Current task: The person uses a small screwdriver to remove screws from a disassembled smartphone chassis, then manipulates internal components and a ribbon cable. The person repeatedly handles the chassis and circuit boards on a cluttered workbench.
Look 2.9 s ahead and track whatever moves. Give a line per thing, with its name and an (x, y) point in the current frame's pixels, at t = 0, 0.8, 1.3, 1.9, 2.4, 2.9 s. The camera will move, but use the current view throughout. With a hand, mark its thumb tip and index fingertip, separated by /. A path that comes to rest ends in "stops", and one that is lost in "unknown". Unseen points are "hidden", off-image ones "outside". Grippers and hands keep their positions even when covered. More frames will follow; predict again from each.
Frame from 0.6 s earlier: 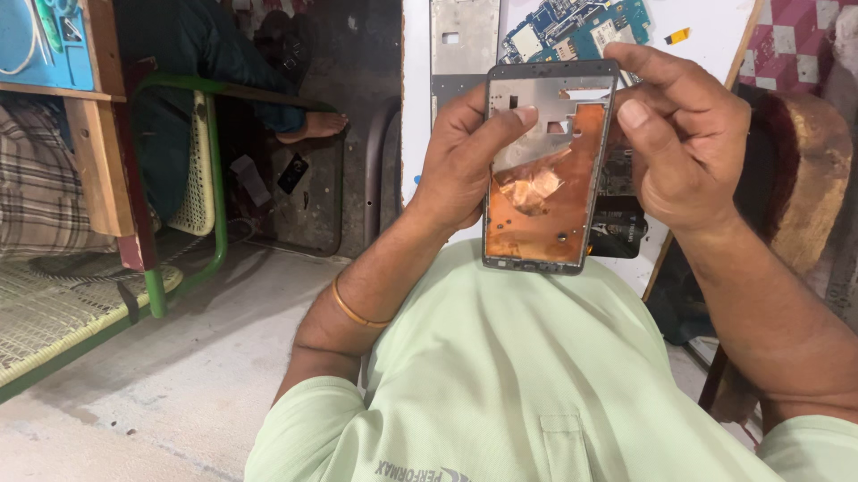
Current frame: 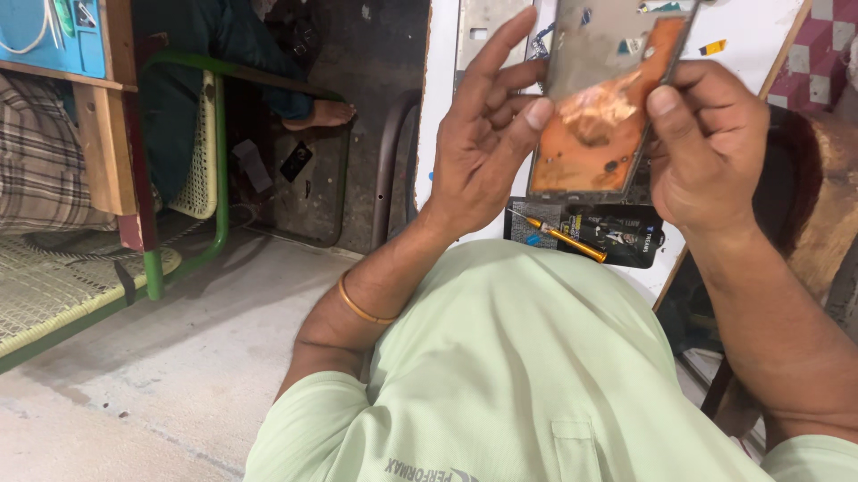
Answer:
smartphone chassis with copper foil: (607, 91) (603, 109) (591, 135) (597, 136) (600, 147) (602, 145)
left hand: (545, 116)/(523, 39) (566, 157)/(580, 112) (559, 136)/(572, 103) (556, 134)/(573, 107) (567, 157)/(581, 114) (562, 151)/(574, 120)
right hand: (656, 82)/(640, 79) (589, 144)/(618, 118) (611, 133)/(611, 124) (594, 136)/(610, 113) (594, 143)/(600, 130) (604, 144)/(616, 125)

